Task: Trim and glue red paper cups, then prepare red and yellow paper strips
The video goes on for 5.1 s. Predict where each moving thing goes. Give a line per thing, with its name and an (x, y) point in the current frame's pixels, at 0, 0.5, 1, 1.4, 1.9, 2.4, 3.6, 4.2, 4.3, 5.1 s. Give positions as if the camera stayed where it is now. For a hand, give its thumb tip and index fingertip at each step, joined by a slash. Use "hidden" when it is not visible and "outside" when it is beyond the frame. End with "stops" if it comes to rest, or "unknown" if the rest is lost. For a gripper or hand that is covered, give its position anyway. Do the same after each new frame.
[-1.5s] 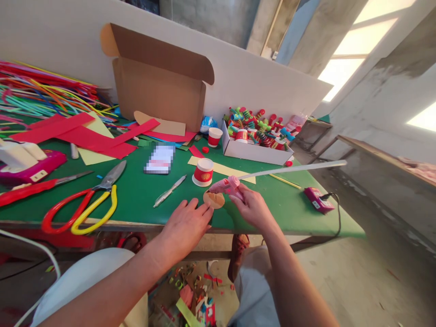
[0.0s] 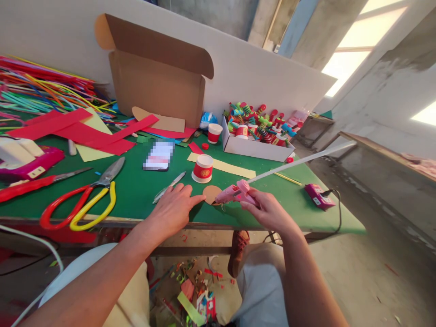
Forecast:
pink hot glue gun: (234, 192) (234, 192) (243, 188) (256, 182) (277, 188) (279, 192) stops
red and white paper cup: (203, 168) (203, 168) (203, 168) (203, 168) (205, 166) (213, 186) (213, 189) stops
left hand: (185, 203)/(204, 198) (183, 204)/(203, 198) (185, 200)/(203, 195) (194, 169)/(196, 158) (213, 172)/(208, 157) (223, 192)/(217, 171) (222, 195)/(214, 177) (221, 195)/(214, 179) (222, 194)/(214, 180) (204, 194)/(215, 165)
right hand: (241, 201)/(244, 206) (242, 201)/(239, 201) (247, 196)/(246, 196) (259, 190)/(258, 194) (277, 190)/(277, 199) (261, 183)/(257, 182) (253, 185)/(249, 187) (225, 182)/(218, 173) (219, 182)/(212, 180) (220, 183)/(214, 182)

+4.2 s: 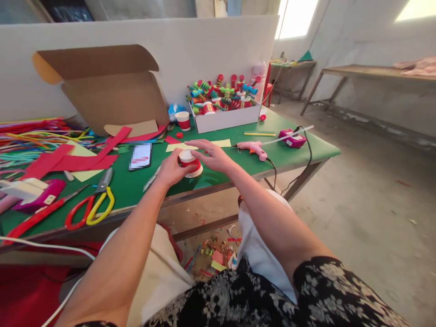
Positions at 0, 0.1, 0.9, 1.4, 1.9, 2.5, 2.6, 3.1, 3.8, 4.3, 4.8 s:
red and white paper cup: (190, 163) (191, 165) (191, 163) (191, 163) (193, 163) (192, 163) (193, 164) (192, 163) (198, 173) stops
left hand: (197, 165)/(189, 155) (198, 164)/(190, 156) (181, 169)/(183, 143) (184, 171)/(190, 150) (185, 171)/(193, 156) (194, 167)/(194, 145) (198, 166)/(196, 148) (200, 167)/(192, 152) (205, 180)/(198, 165) stops
right hand: (192, 152)/(184, 147) (189, 154)/(183, 155) (191, 156)/(187, 157) (190, 162)/(187, 158) (196, 164)/(189, 159) (197, 163)/(193, 154) (201, 159)/(195, 147) (218, 152)/(209, 151) (210, 195)/(209, 190) (212, 191)/(200, 167) (209, 185)/(194, 164)

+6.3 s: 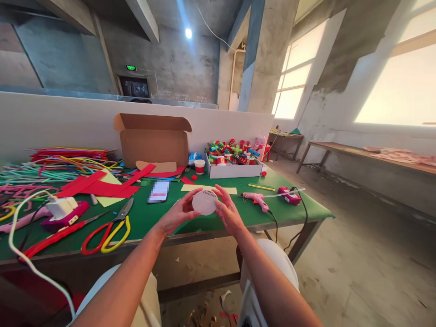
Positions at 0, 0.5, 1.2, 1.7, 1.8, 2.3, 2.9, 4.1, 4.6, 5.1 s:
round cardboard disc: (204, 203) (208, 203) (212, 204) (213, 204) stops
red and white paper cup: (206, 197) (209, 199) (212, 201) (213, 201) (214, 202) (214, 203) (213, 208) (212, 209) (212, 203) (214, 204)
left hand: (202, 212)/(204, 188) (205, 210)/(205, 191) (205, 202)/(208, 192) (207, 204)/(209, 194) (206, 204)/(209, 195) (207, 203)/(210, 197) (209, 225)/(207, 189) (211, 218)/(212, 196) (209, 208)/(207, 192) (215, 209)/(213, 196)
right hand: (216, 199)/(211, 189) (208, 203)/(209, 190) (209, 201)/(210, 189) (210, 201)/(210, 192) (210, 201)/(210, 193) (211, 199)/(210, 195) (211, 200)/(210, 198) (206, 204)/(206, 200) (210, 202)/(213, 193) (226, 194)/(212, 193)

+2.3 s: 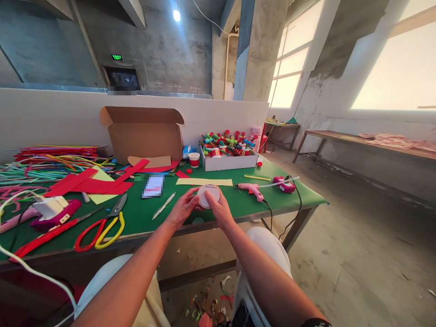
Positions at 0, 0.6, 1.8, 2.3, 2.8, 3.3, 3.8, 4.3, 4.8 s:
round cardboard disc: (208, 196) (207, 198) (206, 200) (206, 196) (208, 199) (210, 199) (203, 196) (202, 200) (200, 204)
red and white paper cup: (208, 194) (207, 200) (206, 201) (206, 194) (208, 195) (209, 196) (203, 193) (202, 196) (196, 201)
left hand: (200, 194)/(205, 188) (204, 216)/(201, 181) (206, 209)/(206, 188) (203, 199)/(201, 184) (208, 201)/(207, 188) (210, 201)/(209, 190) (202, 197)/(203, 188) (200, 201)/(205, 193) (201, 206)/(200, 193)
right hand: (205, 191)/(205, 187) (205, 192)/(204, 190) (200, 196)/(201, 192) (203, 194)/(206, 184) (219, 185)/(206, 185) (217, 185)/(207, 188) (207, 194)/(205, 187) (202, 213)/(203, 182) (198, 220)/(197, 191)

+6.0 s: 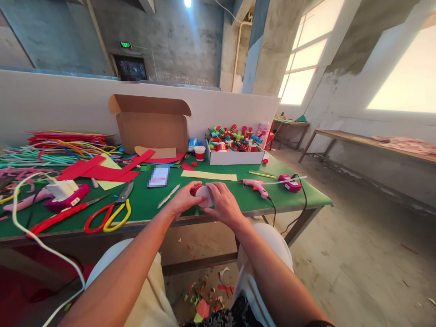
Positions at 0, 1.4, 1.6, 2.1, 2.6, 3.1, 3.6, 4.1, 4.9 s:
pink hot glue gun: (255, 184) (254, 183) (239, 164) (220, 148) (215, 167) (213, 169) (213, 169) (215, 168) (216, 167)
round cardboard disc: (204, 196) (188, 183) (183, 180) (181, 181) (180, 183) (181, 183) (183, 183) stops
red and white paper cup: (200, 193) (188, 180) (191, 176) (182, 172) (175, 173) (177, 174) (178, 174) stops
left hand: (208, 198)/(204, 184) (190, 183)/(192, 176) (186, 179)/(189, 164) (184, 179)/(172, 155) (176, 184)/(165, 160) (176, 183)/(173, 163) (178, 184)/(174, 164) (178, 186)/(173, 164) (179, 187)/(171, 165)
right hand: (202, 208)/(201, 184) (258, 188)/(255, 186) (239, 179)/(238, 179) (218, 158)/(214, 159) (217, 177)/(213, 178) (214, 180)/(211, 182) (214, 179)/(214, 186) (215, 177)/(218, 188) (217, 174)/(221, 186)

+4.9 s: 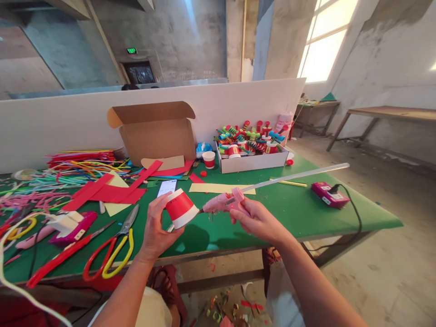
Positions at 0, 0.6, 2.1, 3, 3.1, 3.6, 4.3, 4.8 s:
left hand: (183, 218)/(168, 197) (183, 218)/(167, 197) (182, 227)/(167, 190) (184, 222)/(170, 189) stops

